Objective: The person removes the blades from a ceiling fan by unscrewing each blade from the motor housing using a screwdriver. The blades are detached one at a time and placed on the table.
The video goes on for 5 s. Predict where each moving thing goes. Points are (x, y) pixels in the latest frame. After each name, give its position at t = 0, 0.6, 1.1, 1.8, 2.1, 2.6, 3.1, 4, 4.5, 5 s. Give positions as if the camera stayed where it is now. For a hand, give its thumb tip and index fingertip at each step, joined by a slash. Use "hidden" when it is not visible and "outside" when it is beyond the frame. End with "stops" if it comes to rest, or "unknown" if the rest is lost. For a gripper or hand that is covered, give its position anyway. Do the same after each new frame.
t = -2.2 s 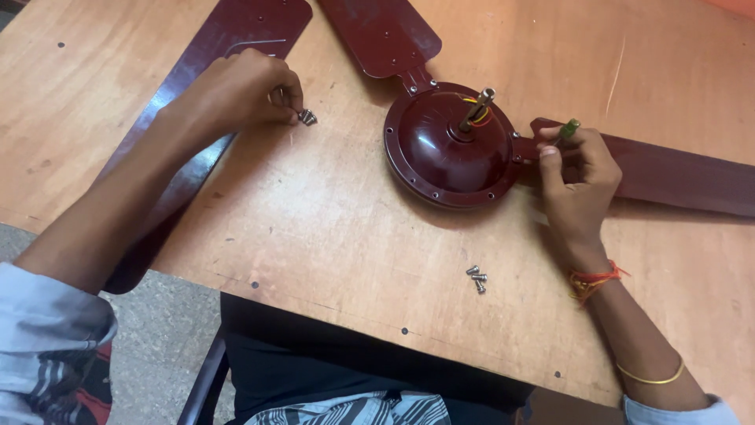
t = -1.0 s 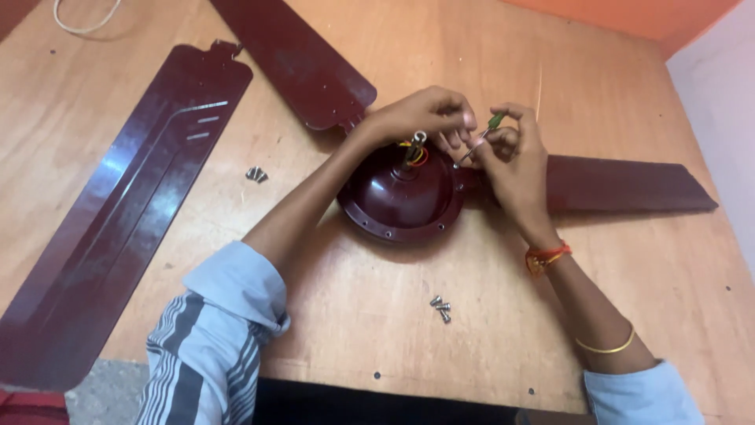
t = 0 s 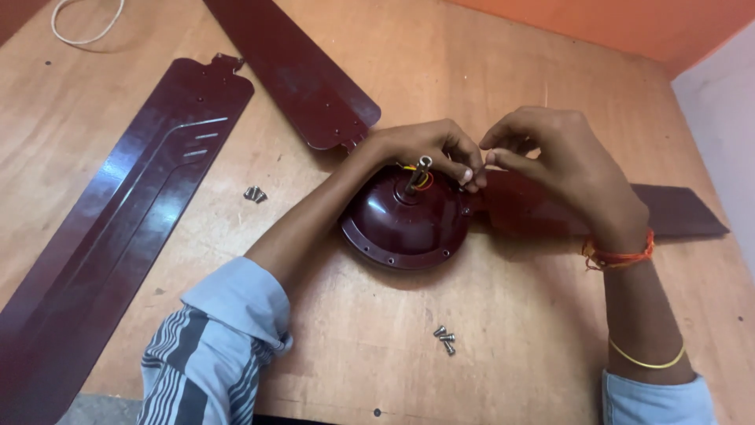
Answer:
green-handled screwdriver: (487, 161) (477, 158) (480, 162) (477, 165) (477, 165) (483, 160) (480, 165) (483, 165) (476, 157) (473, 155)
left hand: (467, 181)/(477, 183) (457, 183)/(458, 181) (459, 181)/(467, 181) (460, 181)/(468, 181) (461, 183)/(466, 181) (462, 183)/(465, 181) (464, 181)/(469, 182) (463, 182)/(467, 179) (462, 182)/(466, 179) (464, 181)/(468, 172)
right hand: (491, 155)/(489, 144) (486, 164)/(480, 131) (496, 164)/(477, 151) (496, 159)/(483, 152) (491, 154)/(491, 145) (489, 163)/(480, 141) (495, 162)/(483, 149) (488, 152)/(492, 140) (482, 162)/(479, 131) (476, 162)/(469, 147)

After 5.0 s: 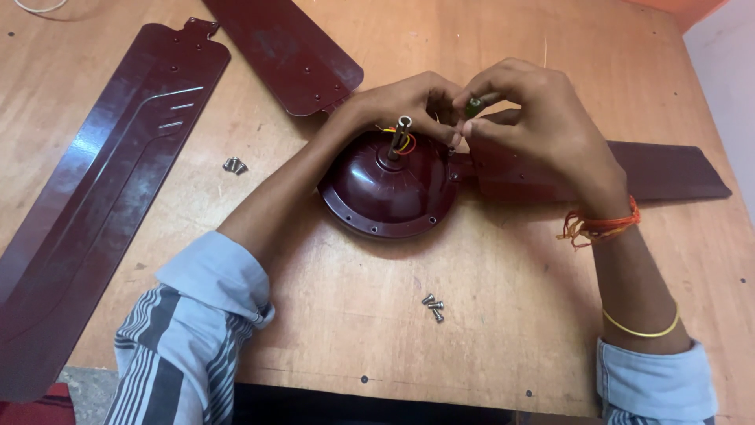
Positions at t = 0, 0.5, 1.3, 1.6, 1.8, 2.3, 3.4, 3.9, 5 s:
green-handled screwdriver: (470, 114) (486, 121) (492, 116) (493, 111) (497, 111) (491, 140) hidden hidden hidden
maroon fan blade: (602, 172) (602, 172) (602, 172) (602, 172) (602, 172) (602, 172) (574, 209) (580, 180) (537, 212)
small silver screw: (452, 149) (457, 110) (457, 112) (459, 111) (464, 116) (459, 107) (245, 176) stops
left hand: (461, 145)/(465, 135) (459, 113)/(448, 122) (462, 116)/(459, 130) (461, 108)/(459, 127) (458, 114)/(454, 127) (452, 100)/(451, 114) (235, 183)/(239, 164) (380, 175)/(374, 161) (486, 295)/(492, 182)
right hand: (472, 120)/(465, 104) (475, 125)/(469, 122) (471, 120)/(464, 100) (471, 121)/(469, 104) (471, 124)/(474, 104) (470, 158)/(470, 142) (455, 186)/(459, 157) (499, 117)/(491, 106) (603, 145)/(618, 131)

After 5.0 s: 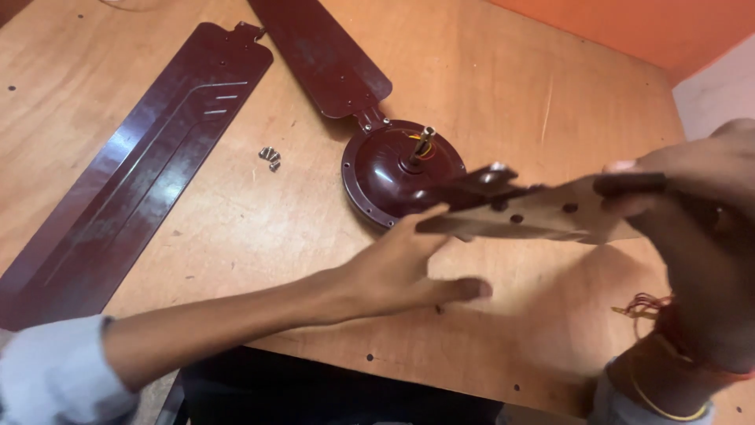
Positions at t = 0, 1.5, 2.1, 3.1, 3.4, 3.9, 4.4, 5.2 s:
green-handled screwdriver: hidden (616, 183) (553, 129) (408, 77) (399, 83) (394, 93) stops
maroon fan blade: (554, 213) (115, 185) (126, 186) (123, 163) stops
left hand: (489, 295)/(508, 196) (143, 66)/(144, 47) (160, 84)/(154, 81) (370, 68)/(377, 72) (384, 64)/(391, 72) (396, 85)/(397, 91) (393, 92)/(400, 96) (395, 96)/(395, 100)
right hand: (605, 178)/(618, 168) (554, 162)/(556, 150) (536, 146)/(516, 106) (406, 66)/(401, 49) (394, 74)/(392, 55) (399, 67)/(395, 58) (396, 72)/(402, 64) (397, 72)/(405, 58)

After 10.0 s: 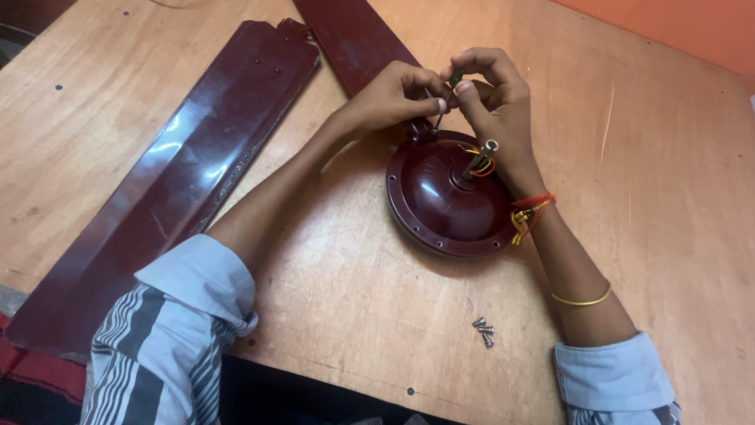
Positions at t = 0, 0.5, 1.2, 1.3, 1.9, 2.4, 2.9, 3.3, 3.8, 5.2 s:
green-handled screwdriver: (451, 90) (452, 88) (440, 96) (439, 96) stops
left hand: (444, 105)/(446, 105) (444, 105)/(444, 106) (431, 120)/(430, 115) (430, 120)/(430, 116) (429, 113)/(431, 115) (434, 116)/(431, 112) (432, 106)/(440, 105) (432, 111)/(431, 111) (431, 105)/(433, 107) (430, 112)/(430, 106)
right hand: (461, 85)/(459, 61) (455, 83)/(456, 63) (441, 95)/(440, 80) (439, 96)/(439, 80) (439, 94)/(443, 87) (440, 96)/(445, 77) (444, 92)/(436, 83) (438, 95)/(445, 79) (441, 96)/(446, 76) (443, 94)/(438, 79)

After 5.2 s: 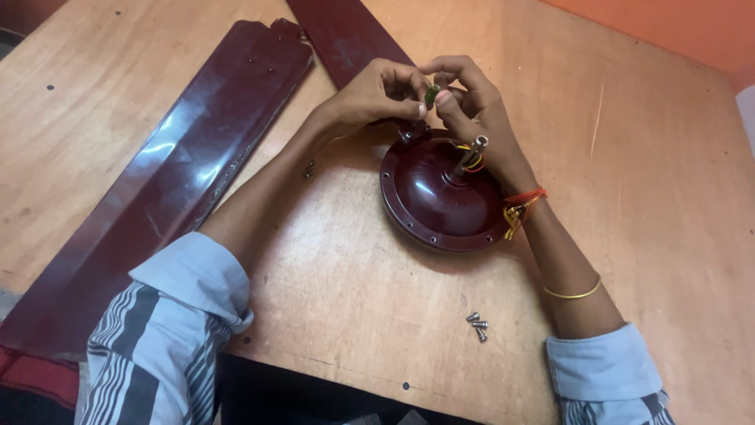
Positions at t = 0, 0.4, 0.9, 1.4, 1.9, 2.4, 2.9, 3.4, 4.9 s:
green-handled screwdriver: (428, 102) (426, 101) (426, 101) (427, 101) (424, 100) (426, 99) (425, 97) (425, 105) (345, 183)
left hand: (423, 113)/(423, 107) (420, 115)/(429, 107) (419, 113)/(423, 111) (421, 116)/(420, 112) (419, 110)/(421, 112) (419, 111)/(422, 109) (419, 119)/(423, 107) (418, 108)/(429, 108) (407, 134)/(398, 125)
right hand: (436, 96)/(431, 80) (430, 97)/(422, 91) (428, 105)/(434, 91) (430, 105)/(435, 86) (428, 107)/(429, 84) (431, 98)/(421, 80) (431, 99)/(420, 87) (430, 100)/(419, 90) (426, 99)/(432, 106)

